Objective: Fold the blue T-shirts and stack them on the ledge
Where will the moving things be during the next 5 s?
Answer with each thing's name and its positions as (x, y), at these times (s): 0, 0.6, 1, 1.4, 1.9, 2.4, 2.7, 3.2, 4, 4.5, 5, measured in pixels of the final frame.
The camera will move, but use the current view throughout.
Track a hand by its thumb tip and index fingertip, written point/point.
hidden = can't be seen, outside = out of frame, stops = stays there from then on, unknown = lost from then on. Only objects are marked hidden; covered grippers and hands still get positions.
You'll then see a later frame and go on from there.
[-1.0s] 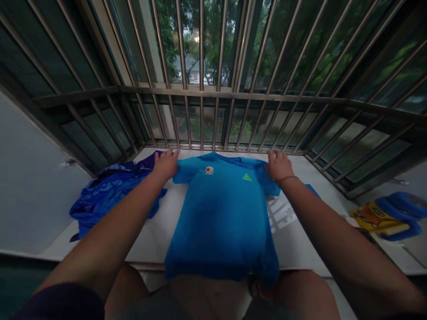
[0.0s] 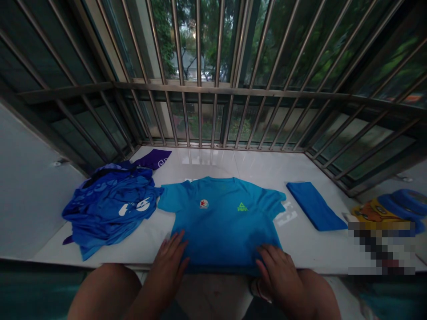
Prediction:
light blue T-shirt with green logo: (222, 224) (228, 224) (228, 225) (228, 223) (227, 225) (228, 227) (234, 227) (222, 222) (226, 230) (227, 227) (220, 228)
left hand: (184, 258)/(189, 243) (240, 195)/(241, 187) (240, 194)/(239, 182) (236, 191)/(237, 182) (231, 186)/(235, 178) (239, 189)/(238, 178) (248, 189)/(245, 179) (195, 184)/(194, 180) (182, 214)/(189, 209) (184, 214)/(192, 207) (183, 215)/(191, 212)
right hand: (257, 261)/(254, 248) (278, 195)/(276, 194) (279, 187)/(279, 194) (266, 205)/(265, 202) (243, 256)/(240, 254) (256, 231)/(256, 215) (266, 235)/(266, 218) (269, 234)/(268, 220) (228, 232)/(230, 217) (211, 225)/(209, 224) unknown

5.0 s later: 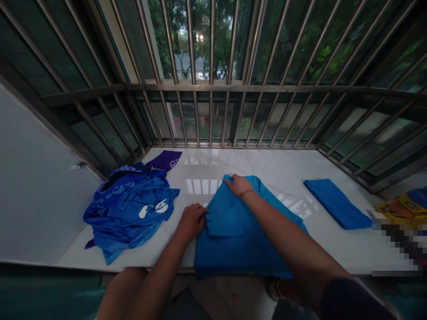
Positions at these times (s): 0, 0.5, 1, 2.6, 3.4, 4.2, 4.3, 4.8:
light blue T-shirt with green logo: (240, 228) (238, 227) (249, 226) (247, 232) (245, 232) (248, 220) stops
left hand: (201, 216)/(208, 212) (199, 209)/(201, 213) (223, 242)/(230, 228) unknown

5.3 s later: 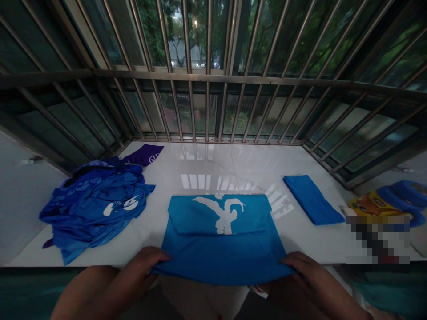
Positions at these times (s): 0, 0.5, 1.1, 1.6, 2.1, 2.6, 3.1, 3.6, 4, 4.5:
light blue T-shirt with green logo: (222, 238) (220, 207) (223, 203) (222, 213) (224, 213) (252, 217) (231, 219) stops
right hand: (289, 267)/(277, 261) (257, 192)/(258, 195) (262, 191)/(264, 191) (281, 226)/(273, 223) (265, 210)/(274, 210) (290, 198)/(296, 203) (217, 229)/(208, 221) (218, 235)/(210, 231) (221, 232)/(210, 227) (239, 197)/(241, 199)

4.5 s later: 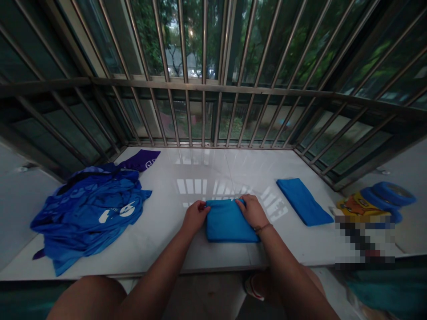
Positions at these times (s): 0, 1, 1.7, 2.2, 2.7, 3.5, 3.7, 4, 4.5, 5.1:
light blue T-shirt with green logo: (230, 221) (263, 192) (293, 196) (311, 199) (311, 203) stops
royal blue T-shirt with white logo: (99, 211) (99, 211) (99, 211) (99, 211) (96, 205) (189, 243) (196, 243) (197, 242) (199, 246) (177, 294)
left hand: (208, 207)/(207, 205) (213, 225)/(214, 221) (211, 227)/(214, 226) (212, 227)/(216, 226) (134, 215)/(133, 207) (190, 271)/(194, 253) (187, 269)/(190, 248) (191, 261)/(194, 261) (199, 251)/(201, 249) outside/(171, 287)
right hand: (235, 200)/(237, 202) (271, 192)/(266, 190) unknown

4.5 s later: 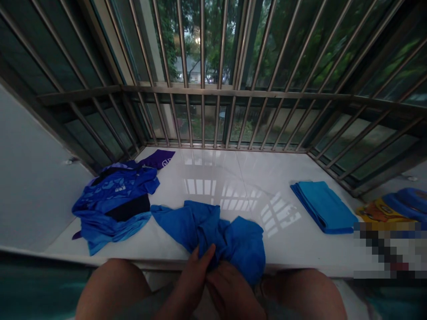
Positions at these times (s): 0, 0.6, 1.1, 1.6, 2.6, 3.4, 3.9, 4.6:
royal blue T-shirt with white logo: (217, 238) (205, 271) (244, 275) (244, 265) (213, 269) (224, 254) (235, 240) (222, 217)
left hand: (215, 244)/(216, 243) (191, 297)/(195, 270) (184, 246)/(193, 238) (199, 260)/(194, 252) (164, 255)/(170, 252) unknown
right hand: (214, 282)/(206, 280) (234, 267)/(224, 263) (291, 262)/(280, 240) (289, 225)/(282, 228) (257, 278)/(254, 275) unknown

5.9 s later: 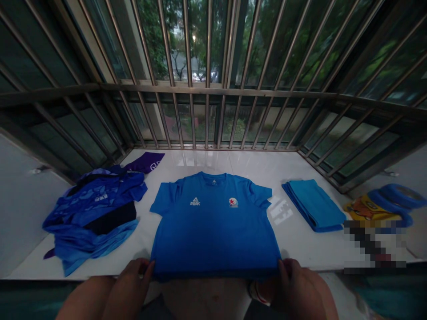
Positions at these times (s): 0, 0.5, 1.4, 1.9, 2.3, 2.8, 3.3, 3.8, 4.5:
royal blue T-shirt with white logo: (215, 226) (217, 230) (218, 229) (217, 230) (218, 230) (222, 230) (222, 231) (217, 229) (216, 230)
left hand: (158, 272)/(157, 268) (153, 229)/(154, 228) (151, 206)/(144, 207) (151, 217)/(147, 212) (151, 213)/(148, 209) (174, 247)/(177, 228) (172, 239)/(180, 231) (156, 239)/(168, 231) (150, 247)/(149, 252)

